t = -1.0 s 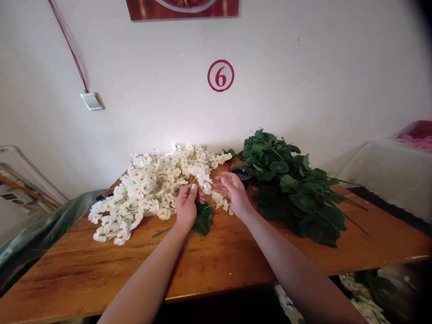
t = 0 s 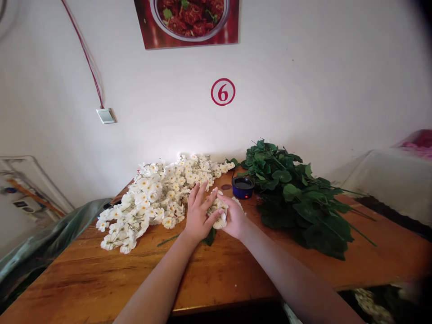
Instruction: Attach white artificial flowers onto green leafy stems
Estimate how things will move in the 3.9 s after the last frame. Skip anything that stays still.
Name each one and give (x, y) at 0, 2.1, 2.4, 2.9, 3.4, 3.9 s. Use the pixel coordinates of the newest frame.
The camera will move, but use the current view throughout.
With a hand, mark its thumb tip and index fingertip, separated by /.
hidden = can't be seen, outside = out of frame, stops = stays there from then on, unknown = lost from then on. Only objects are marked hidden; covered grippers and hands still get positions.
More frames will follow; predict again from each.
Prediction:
green leafy stem with white blossoms: (211, 229) (196, 216) (196, 213) (196, 214) (202, 218) (207, 222)
white flower sprig: hidden hidden hidden hidden (225, 197) (239, 188)
left hand: (220, 209)/(218, 190) (214, 202)/(215, 203) (213, 203)/(221, 205) (209, 200)/(220, 204) unknown
right hand: (217, 193)/(208, 198) (214, 204)/(204, 205) (214, 203)/(202, 208) (214, 203)/(202, 205) (232, 190)/(224, 205) (246, 179)/(243, 192)

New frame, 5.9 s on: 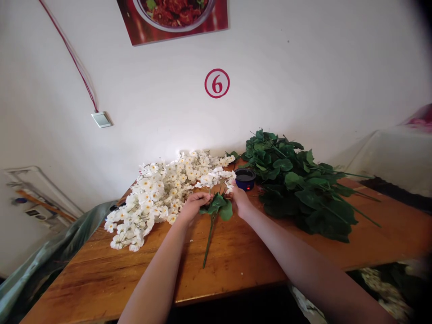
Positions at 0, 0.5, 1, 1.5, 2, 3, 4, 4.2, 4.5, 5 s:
green leafy stem with white blossoms: (217, 206) (213, 203) (212, 204) (210, 204) (208, 204) (215, 209) (218, 211) (218, 210) (216, 210) (214, 208)
white flower sprig: hidden (232, 178) (231, 181) (229, 180) (226, 183) hidden (228, 188) (228, 188) (229, 186) (246, 170)
left hand: (212, 196)/(214, 197) (210, 196)/(209, 201) (205, 195)/(206, 201) (204, 193)/(203, 200) (202, 193)/(201, 196) (214, 205)/(211, 205) (217, 210)/(215, 207) (216, 210)/(219, 208) (215, 207)/(218, 205) (214, 201)/(212, 206)

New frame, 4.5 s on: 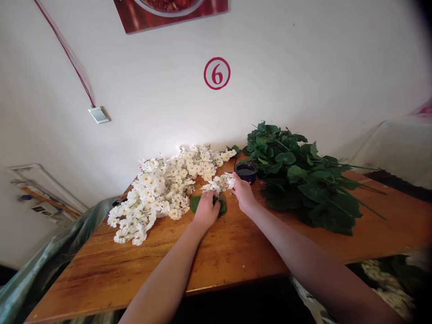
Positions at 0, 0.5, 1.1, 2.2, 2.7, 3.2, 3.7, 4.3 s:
green leafy stem with white blossoms: (217, 204) (215, 203) (215, 201) (208, 199) (210, 201) (213, 202) stops
white flower sprig: (229, 181) (247, 164) (244, 162) (240, 168) (236, 189) stops
right hand: (233, 172)/(234, 185) (248, 155)/(254, 169) (244, 157)/(246, 160) (238, 159)/(244, 170) (232, 178)/(242, 190) stops

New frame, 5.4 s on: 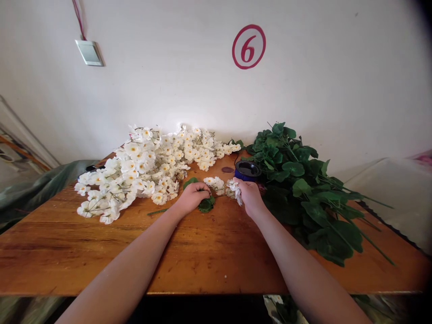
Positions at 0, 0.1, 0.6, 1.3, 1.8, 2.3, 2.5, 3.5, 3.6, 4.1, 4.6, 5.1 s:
left hand: (209, 195)/(211, 197) (209, 195)/(211, 197) (209, 195)/(210, 197) (210, 195)/(211, 197) (214, 196)/(210, 199) (213, 196)/(209, 199) (213, 196)/(210, 199) (217, 195)/(213, 198) (216, 194)/(213, 197) (218, 196)/(218, 193) (219, 194)/(221, 192) (215, 190)/(216, 191)
right hand: (234, 178)/(240, 192) (234, 178)/(240, 191) (234, 178)/(238, 191) (232, 179)/(238, 194) (224, 196)/(223, 190) (223, 195)/(226, 199) (222, 194)/(225, 198) (226, 189)/(227, 191) (226, 188)/(227, 190) (225, 185)/(224, 187) (225, 185)/(222, 188) (228, 181)/(227, 185)

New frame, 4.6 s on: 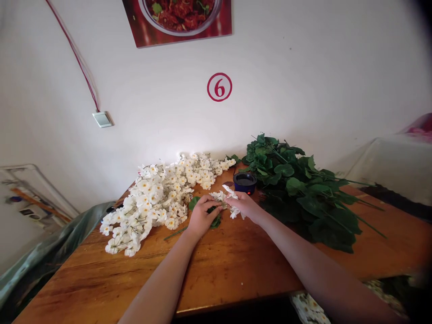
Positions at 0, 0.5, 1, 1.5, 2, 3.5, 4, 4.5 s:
white flower sprig: hidden hidden hidden hidden hidden (184, 192) (193, 182) (215, 191)
left hand: (221, 208)/(224, 205) (218, 205)/(219, 206) (219, 208)/(220, 209) (218, 206)/(218, 208) (216, 203)/(216, 205) (210, 207)/(209, 210) (203, 206)/(200, 209) (206, 203)/(205, 210)
right hand: (225, 199)/(225, 202) (228, 195)/(228, 198) (228, 195)/(229, 196) (228, 193)/(227, 195) (228, 193)/(230, 196) (191, 195)/(188, 193) (195, 184)/(196, 181) (224, 195)/(229, 193)

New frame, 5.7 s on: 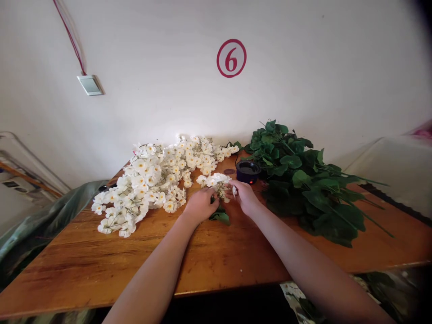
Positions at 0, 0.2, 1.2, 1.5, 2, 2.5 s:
right hand: (229, 181)/(227, 183) (229, 181)/(227, 183) (228, 179)/(229, 185) (232, 176)/(233, 177) (233, 179)/(231, 177) (226, 181)/(228, 182)

